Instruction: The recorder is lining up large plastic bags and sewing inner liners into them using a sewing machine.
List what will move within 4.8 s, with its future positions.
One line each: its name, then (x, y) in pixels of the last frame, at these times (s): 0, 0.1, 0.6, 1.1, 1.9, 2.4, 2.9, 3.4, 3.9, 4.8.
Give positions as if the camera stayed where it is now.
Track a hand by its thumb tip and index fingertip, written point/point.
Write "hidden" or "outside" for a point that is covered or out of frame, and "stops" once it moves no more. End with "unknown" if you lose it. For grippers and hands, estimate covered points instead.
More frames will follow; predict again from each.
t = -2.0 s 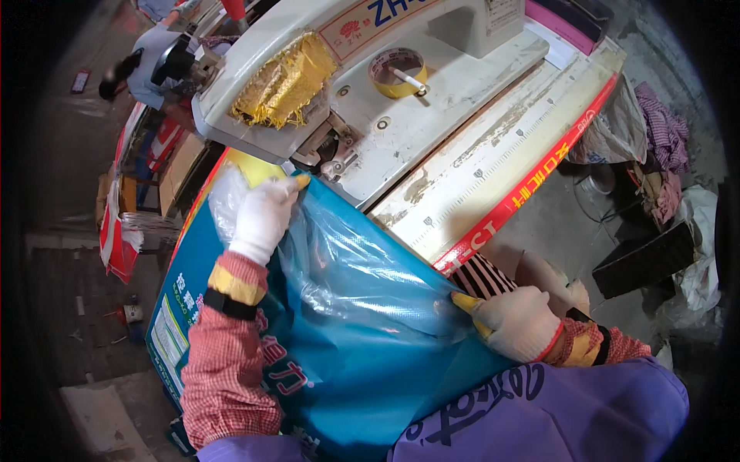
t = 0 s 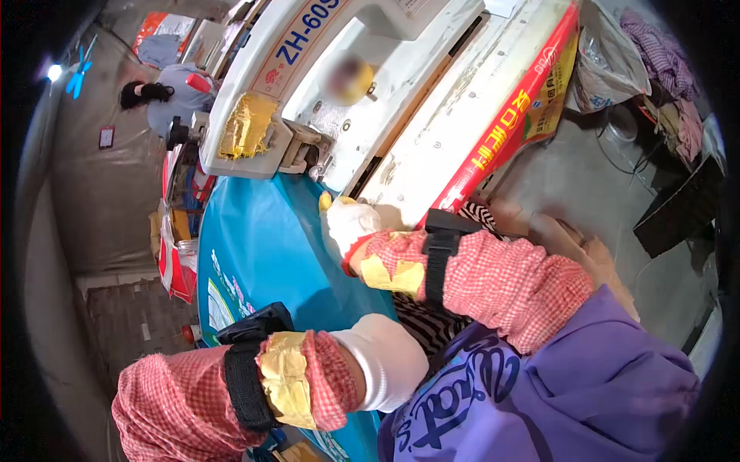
teal plastic bag with clear liner: (275, 271) (268, 257) (256, 260) (237, 247) (283, 223) (264, 267) (216, 235) (190, 246) (210, 238) (289, 326)
left hand: (389, 385)/(377, 380) (389, 364)/(373, 354) (370, 363)/(351, 358) (255, 364)/(237, 361) (408, 334)/(414, 317) (355, 363)/(342, 356) (319, 219)/(319, 216) (138, 327)/(136, 321) (224, 336)/(210, 322) (262, 416)/(264, 410)
right hand: (338, 224)/(342, 221) (330, 220)/(335, 217) (324, 225)/(328, 219) (321, 226)/(326, 212) (379, 203)/(371, 209) (341, 215)/(351, 216) (315, 211)/(314, 199) (287, 225)/(285, 216) (230, 257)/(249, 235) (341, 398)/(339, 395)

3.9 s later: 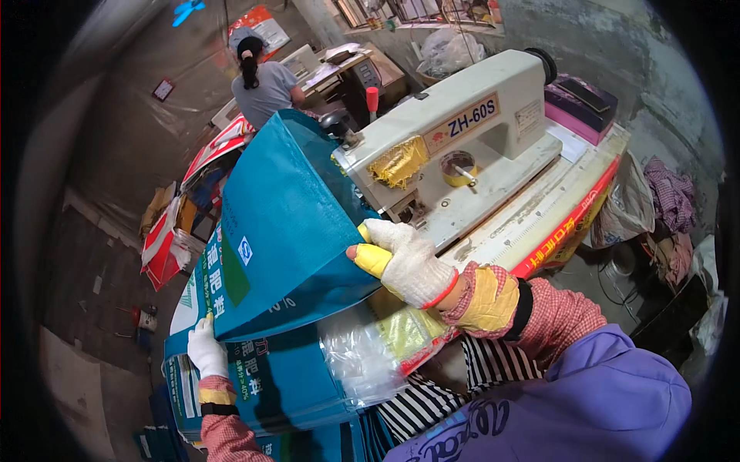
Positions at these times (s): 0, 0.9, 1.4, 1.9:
teal plastic bag with clear liner: (280, 237) (271, 364) (279, 358) (265, 360)
left hand: (217, 340)/(210, 318) (205, 437)/(209, 433) (358, 454)/(334, 437) outside
right hand: (342, 258)/(359, 249) (359, 441)/(350, 439) (344, 332)/(350, 324) (331, 332)/(330, 327)

